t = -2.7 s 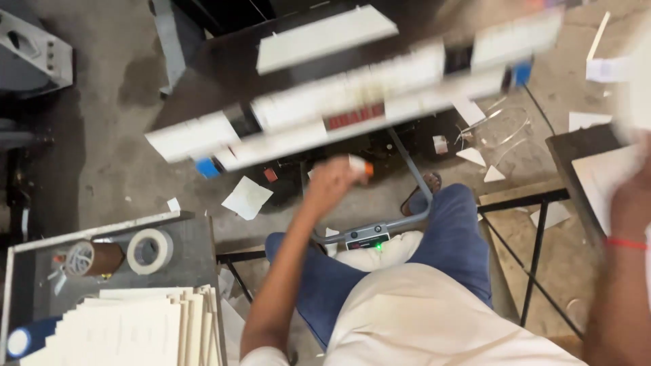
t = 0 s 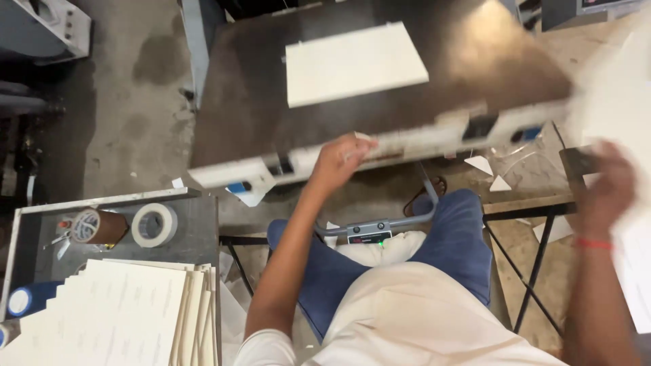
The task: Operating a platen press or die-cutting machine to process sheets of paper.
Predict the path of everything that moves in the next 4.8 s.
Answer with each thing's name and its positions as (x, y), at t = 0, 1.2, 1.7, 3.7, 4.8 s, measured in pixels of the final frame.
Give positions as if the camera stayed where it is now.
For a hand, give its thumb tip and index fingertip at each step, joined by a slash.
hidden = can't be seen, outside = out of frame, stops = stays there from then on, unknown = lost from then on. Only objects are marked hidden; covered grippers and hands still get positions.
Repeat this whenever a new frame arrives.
cream printed sheet: (618, 97) hidden hidden (118, 348) (127, 306)
cream printed sheet: (633, 269) hidden outside hidden hidden
left hand: (365, 154)/(373, 150) outside (349, 239)/(349, 231) (191, 358)/(168, 365) (359, 208)/(359, 202)
right hand: (565, 164)/(560, 145) (306, 110)/(296, 109) (597, 159)/(603, 163) unknown

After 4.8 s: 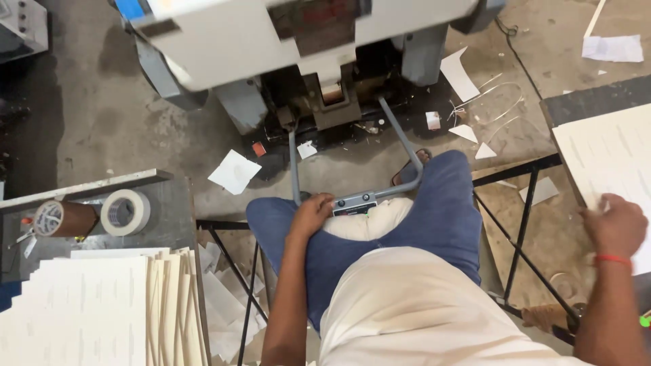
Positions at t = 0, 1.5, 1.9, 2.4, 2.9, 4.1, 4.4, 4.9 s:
cream printed sheet: (613, 173) hidden hidden hidden (78, 283) stops
cream printed sheet: hidden hidden (588, 171) (589, 168) (473, 54) hidden hidden hidden
cream printed sheet: hidden hidden hidden hidden (585, 182) (585, 182) (585, 182) (599, 181)
left hand: (331, 203)/(333, 197) (137, 319)/(125, 322) (319, 214)/(315, 205) (332, 211)/(331, 210) (333, 133)/(338, 132) (187, 273)/(184, 267) (318, 206)/(315, 198) (325, 204)/(324, 199)
right hand: (589, 210)/(601, 207) (304, 101)/(301, 102) (526, 155)/(524, 147) (557, 215)/(591, 216) (469, 117)/(464, 100) (323, 168)/(321, 165) (491, 148)/(486, 143) (551, 214)/(614, 214)

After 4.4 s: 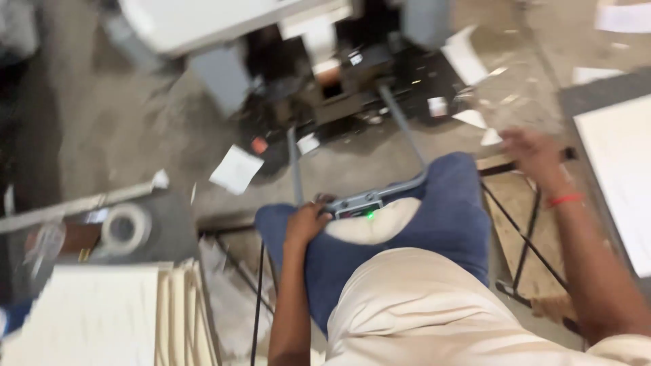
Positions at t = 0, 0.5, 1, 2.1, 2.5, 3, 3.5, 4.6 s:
cream printed sheet: hidden hidden (297, 18) outside (89, 334) (89, 334) (89, 334) hidden
cream printed sheet: (623, 173) (624, 170) (625, 69) hidden hidden hidden outside outside
cream printed sheet: hidden hidden (592, 152) hidden hidden (624, 175) hidden hidden
left hand: (329, 213)/(324, 204) (335, 210)/(333, 204) (355, 165)/(355, 165) outside (302, 214)/(298, 203) (345, 212)/(343, 208) (343, 178)/(353, 175) outside
right hand: (508, 142)/(502, 137) (571, 205)/(638, 202) (615, 120)/(620, 93) (256, 37)/(262, 38) (441, 168)/(435, 162) (580, 211)/outside (597, 138)/(604, 107) outside

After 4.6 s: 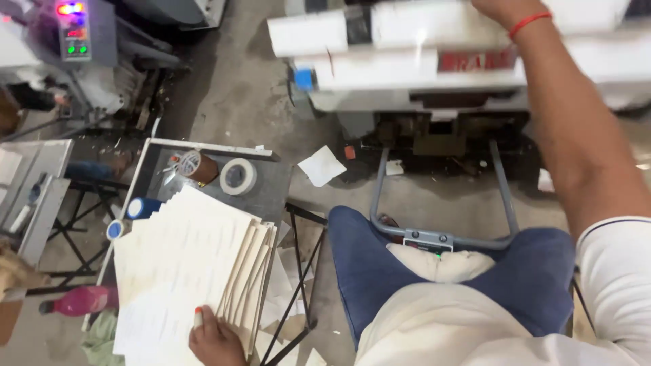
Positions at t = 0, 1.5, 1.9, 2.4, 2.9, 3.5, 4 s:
cream printed sheet: (183, 274) (218, 222) hidden hidden hidden hidden hidden
cream printed sheet: hidden (506, 51) (452, 177) (188, 248) (252, 202) stops
cream printed sheet: hidden outside (490, 118) (464, 44) hidden hidden (228, 187)
left hand: (214, 321)/(205, 310) (481, 182)/(472, 182) (432, 202)/(431, 177) (182, 301)/(184, 298) (277, 246)/(273, 240) (419, 238)/(418, 239) (462, 204)/(466, 204)
right hand: (456, 14)/(465, 13) outside (483, 160)/(465, 142) (441, 66)/(452, 53) (460, 234)/(462, 232) outside outside

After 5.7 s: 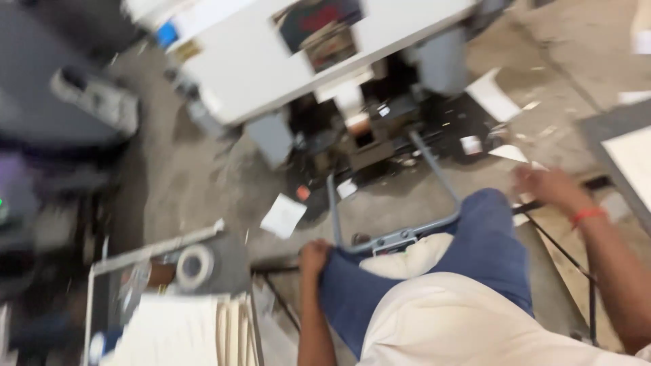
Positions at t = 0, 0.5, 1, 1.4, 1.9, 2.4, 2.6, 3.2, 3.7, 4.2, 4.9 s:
cream printed sheet: hidden hidden (349, 86) (354, 136) (295, 211) (140, 355) stops
cream printed sheet: (633, 163) outside outside (645, 218) (430, 104) (338, 120) (344, 123) (352, 117) (337, 125) hidden hidden
cream printed sheet: hidden hidden hidden hidden (553, 197) (553, 197) (553, 197) (553, 197) (553, 197) (553, 197) (621, 243)
left hand: (325, 242)/(324, 242) (344, 228)/(343, 228) (373, 184)/(378, 179) (357, 173)/(346, 154) (260, 253)/(267, 229) (204, 364)/outside (324, 257)/(318, 246) (397, 248)/(398, 230) (376, 249)/(375, 237) (359, 250)/(357, 247) (374, 262)/(370, 260)
right hand: (511, 188)/(511, 178) (600, 259)/outside unknown

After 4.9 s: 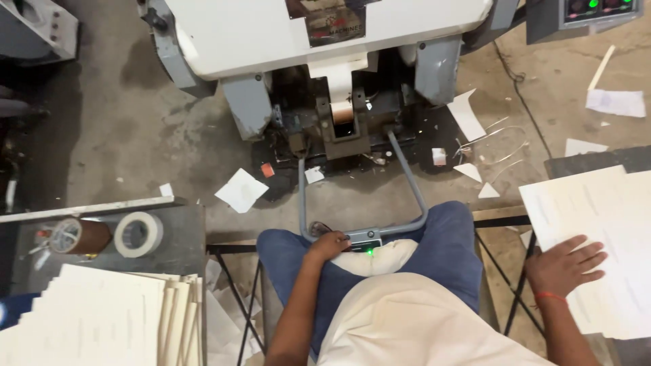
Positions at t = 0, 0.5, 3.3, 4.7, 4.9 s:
cream printed sheet: (590, 239) (577, 234) hidden (77, 356) (77, 356)
left hand: (350, 244)/(346, 242) (340, 241)/(342, 234) (356, 159)/(367, 152) (190, 282)/(192, 275) (297, 235)/(296, 230)
right hand: (536, 242)/(585, 240) (558, 264)/(574, 258) unknown

